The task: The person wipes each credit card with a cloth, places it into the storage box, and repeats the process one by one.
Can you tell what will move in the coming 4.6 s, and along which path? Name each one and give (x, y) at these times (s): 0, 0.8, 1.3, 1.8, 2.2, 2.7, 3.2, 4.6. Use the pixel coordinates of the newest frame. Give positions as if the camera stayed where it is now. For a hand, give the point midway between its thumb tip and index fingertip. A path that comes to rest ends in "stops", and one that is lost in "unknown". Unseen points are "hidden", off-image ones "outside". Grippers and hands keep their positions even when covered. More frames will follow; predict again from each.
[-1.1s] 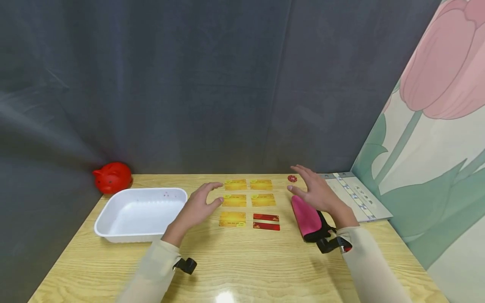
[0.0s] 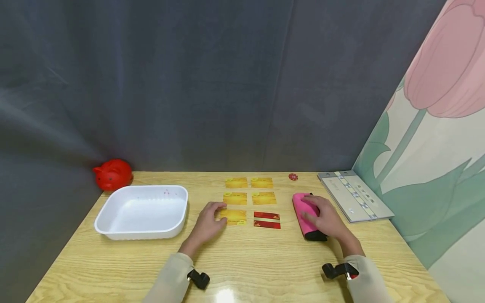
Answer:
pink and black folded cloth: (307, 216) (307, 215) (306, 216) (308, 212) (303, 204) (280, 198) (264, 204) (276, 199)
yellow credit card: (234, 217) (233, 217) (233, 215) (236, 203) (239, 196) (240, 191) (241, 190) (245, 189)
left hand: (232, 212) (233, 216) (232, 215) (235, 203) (237, 196) (238, 192) (245, 192) (242, 190)
right hand: (307, 206) (307, 206) (306, 208) (310, 200) (304, 192) (282, 189) (266, 198) (276, 192)

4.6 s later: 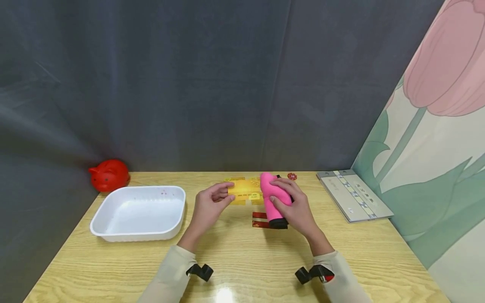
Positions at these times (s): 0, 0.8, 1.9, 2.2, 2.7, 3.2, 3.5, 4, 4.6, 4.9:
pink and black folded cloth: (275, 199) (278, 198) (278, 199) (278, 197) (267, 193) (260, 198) (253, 203) (250, 205) (270, 192) (275, 191)
yellow credit card: (243, 190) (240, 186) (236, 188) (238, 188) (239, 184) (237, 186) (234, 188) (232, 191) (239, 184) (232, 177)
left hand: (241, 191) (234, 188) (230, 185) (233, 187) (234, 184) (236, 185) (237, 186) (238, 188) (232, 183) (225, 177)
right hand: (275, 192) (279, 189) (279, 190) (278, 188) (269, 186) (260, 192) (253, 196) (250, 199) (270, 186) (276, 184)

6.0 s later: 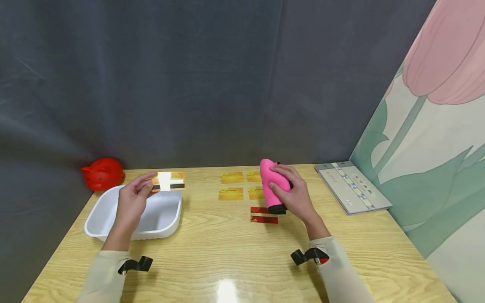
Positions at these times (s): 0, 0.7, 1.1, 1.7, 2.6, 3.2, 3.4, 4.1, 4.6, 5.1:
pink and black folded cloth: (274, 185) (274, 186) (272, 188) (273, 188) (273, 188) (274, 188) (279, 185) (294, 183) (298, 182) (298, 182)
yellow credit card: (168, 181) (160, 195) (164, 204) (164, 206) (164, 202) (161, 211) stops
left hand: (159, 178) (153, 188) (160, 195) (161, 198) (158, 197) (156, 195) (162, 191) (232, 196) (257, 209) (261, 211)
right hand: (276, 179) (275, 179) (273, 180) (273, 180) (274, 180) (275, 179) (279, 177) (296, 172) (301, 171) (302, 171)

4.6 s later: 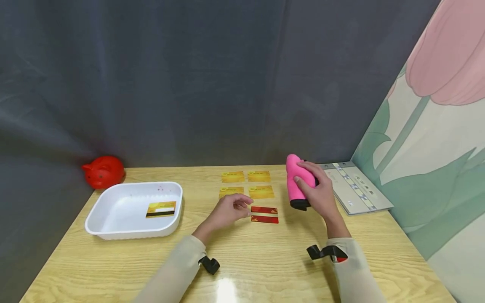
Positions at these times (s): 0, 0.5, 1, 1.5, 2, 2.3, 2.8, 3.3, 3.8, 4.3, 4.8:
pink and black folded cloth: (299, 182) (299, 182) (298, 183) (297, 183) (298, 184) (297, 183) (288, 179) (277, 182) (265, 188) (252, 197) (248, 200)
red credit card: (264, 215) (264, 215) (265, 215) (264, 214) (258, 208) (247, 187) (232, 180) (228, 179) (232, 181) (229, 184) (228, 185)
left hand: (257, 208) (261, 211) (263, 215) (261, 215) (255, 204) (239, 185) (226, 180) (223, 179) (227, 181) (233, 183) (235, 183)
right hand: (302, 171) (303, 171) (301, 172) (300, 172) (301, 171) (300, 172) (291, 170) (279, 173) (265, 181) (251, 190) (248, 193)

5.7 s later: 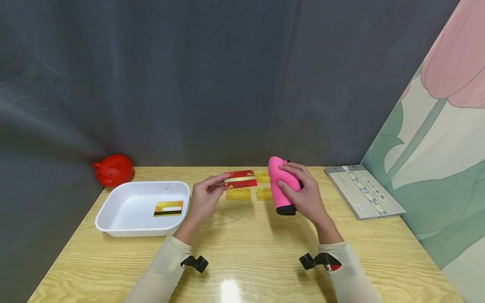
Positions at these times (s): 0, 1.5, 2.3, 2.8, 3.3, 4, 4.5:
pink and black folded cloth: (283, 185) (283, 185) (271, 191) (261, 197) (251, 205) (275, 191) (284, 185)
red credit card: (241, 179) (236, 177) (241, 181) (238, 185) (233, 187) (240, 182) (223, 177)
left hand: (233, 181) (229, 177) (236, 182) (240, 184) (241, 186) (235, 181) (216, 174)
right hand: (284, 176) (285, 176) (272, 183) (261, 191) (250, 199) (276, 182) (286, 175)

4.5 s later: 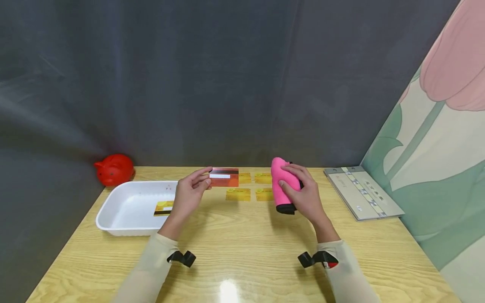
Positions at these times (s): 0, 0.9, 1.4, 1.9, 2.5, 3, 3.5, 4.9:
red credit card: (224, 177) (173, 185) (165, 193) (169, 200) (172, 200) (170, 198) (170, 199) (169, 207)
left hand: (216, 174) (163, 181) (157, 187) (163, 193) (167, 197) (164, 195) (163, 196) (166, 193)

